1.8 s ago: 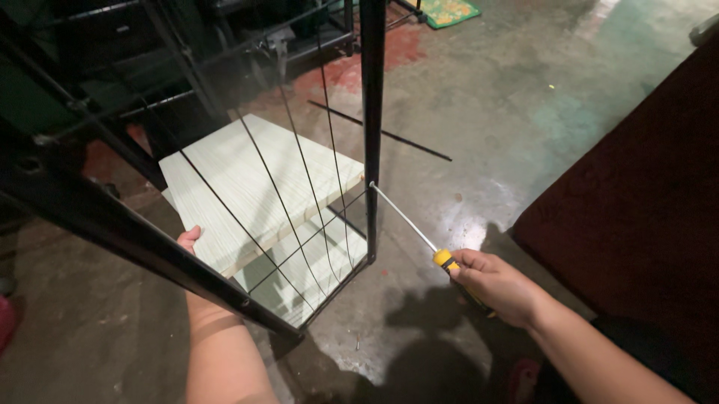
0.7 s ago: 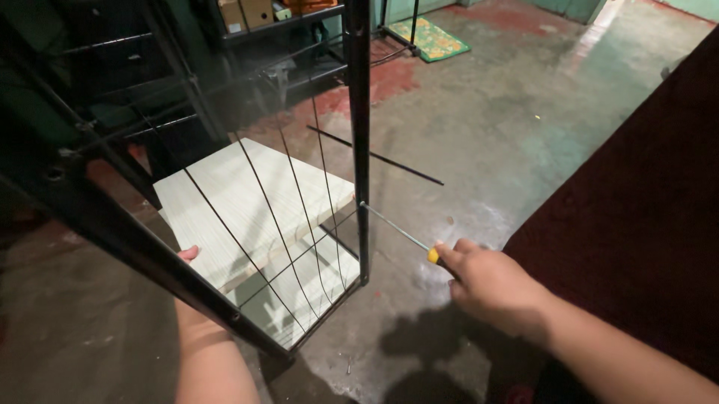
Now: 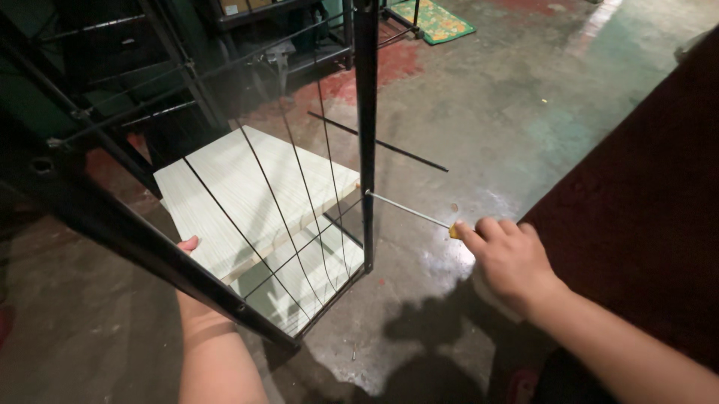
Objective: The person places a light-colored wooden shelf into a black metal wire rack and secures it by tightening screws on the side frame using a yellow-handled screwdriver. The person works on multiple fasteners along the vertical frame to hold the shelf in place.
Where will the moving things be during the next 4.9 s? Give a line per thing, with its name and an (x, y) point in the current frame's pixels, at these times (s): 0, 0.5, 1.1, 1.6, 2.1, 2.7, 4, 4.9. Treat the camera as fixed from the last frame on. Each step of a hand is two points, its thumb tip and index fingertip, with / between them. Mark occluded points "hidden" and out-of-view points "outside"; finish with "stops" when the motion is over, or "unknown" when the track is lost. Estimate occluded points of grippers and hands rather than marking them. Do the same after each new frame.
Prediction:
yellow-handled screwdriver: (455, 231) (437, 258) (446, 244) (433, 247) (439, 252) (438, 253) (436, 238) (406, 186)
left hand: (195, 243)/(210, 227) (196, 243)/(214, 226) (191, 248)/(207, 230) (193, 259)/(201, 253) (193, 248)/(199, 248) (200, 252)/(203, 254) (203, 247)/(204, 240) (197, 242)/(210, 225)
right hand: (482, 252)/(456, 224) (451, 272)/(443, 245) (453, 268)/(463, 253) (460, 272)/(438, 250) (468, 279)/(448, 247) (457, 288)/(447, 260) (443, 257)/(434, 254) (381, 197)/(396, 193)

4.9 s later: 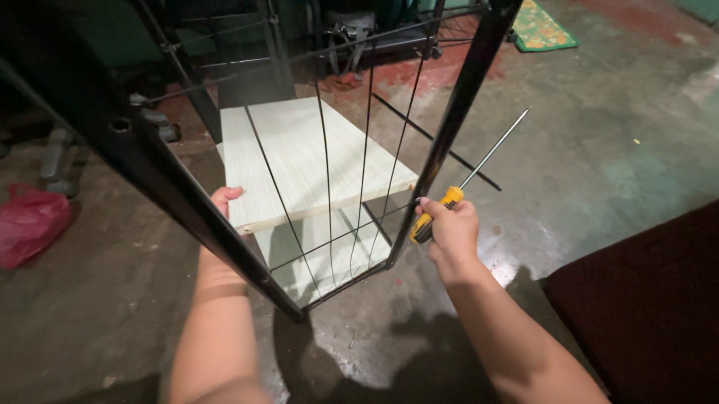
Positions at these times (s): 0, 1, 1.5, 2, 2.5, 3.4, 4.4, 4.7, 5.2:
yellow-handled screwdriver: (455, 194) (444, 198) (467, 280) (466, 286) (468, 282) (480, 276) (458, 176) (444, 163) (456, 190)
right hand: (425, 199)/(441, 198) (421, 212)/(431, 210) (480, 309)/(473, 282) (482, 319)/(474, 288) (490, 309)/(470, 274) (491, 313)/(486, 281) (437, 187)/(434, 179) (435, 178)/(408, 174) (435, 198)/(433, 189)

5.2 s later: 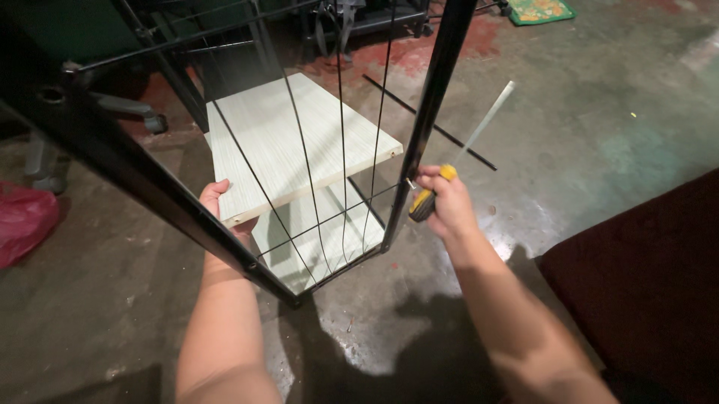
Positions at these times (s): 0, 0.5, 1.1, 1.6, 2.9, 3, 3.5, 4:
yellow-handled screwdriver: (448, 172) (436, 176) (450, 196) (463, 144) (456, 124) (453, 119) (455, 118) (448, 108)
light wooden shelf board: (294, 146) (292, 145) (287, 145) (279, 147) (260, 165) (253, 162) (216, 187) (149, 238)
left hand: (225, 182)/(241, 169) (226, 182)/(239, 169) (249, 180)/(262, 177) (250, 162)/(262, 161) (197, 124)/(211, 133) (194, 135)/(209, 144) (195, 160)/(218, 164) (147, 231)/(151, 229)
right hand: (427, 181)/(425, 171) (415, 182)/(418, 178) (430, 201)/(423, 191) (433, 146)/(438, 139) (421, 127)/(429, 116) (424, 123)/(431, 111) (421, 122)/(431, 111) (415, 113)/(424, 104)

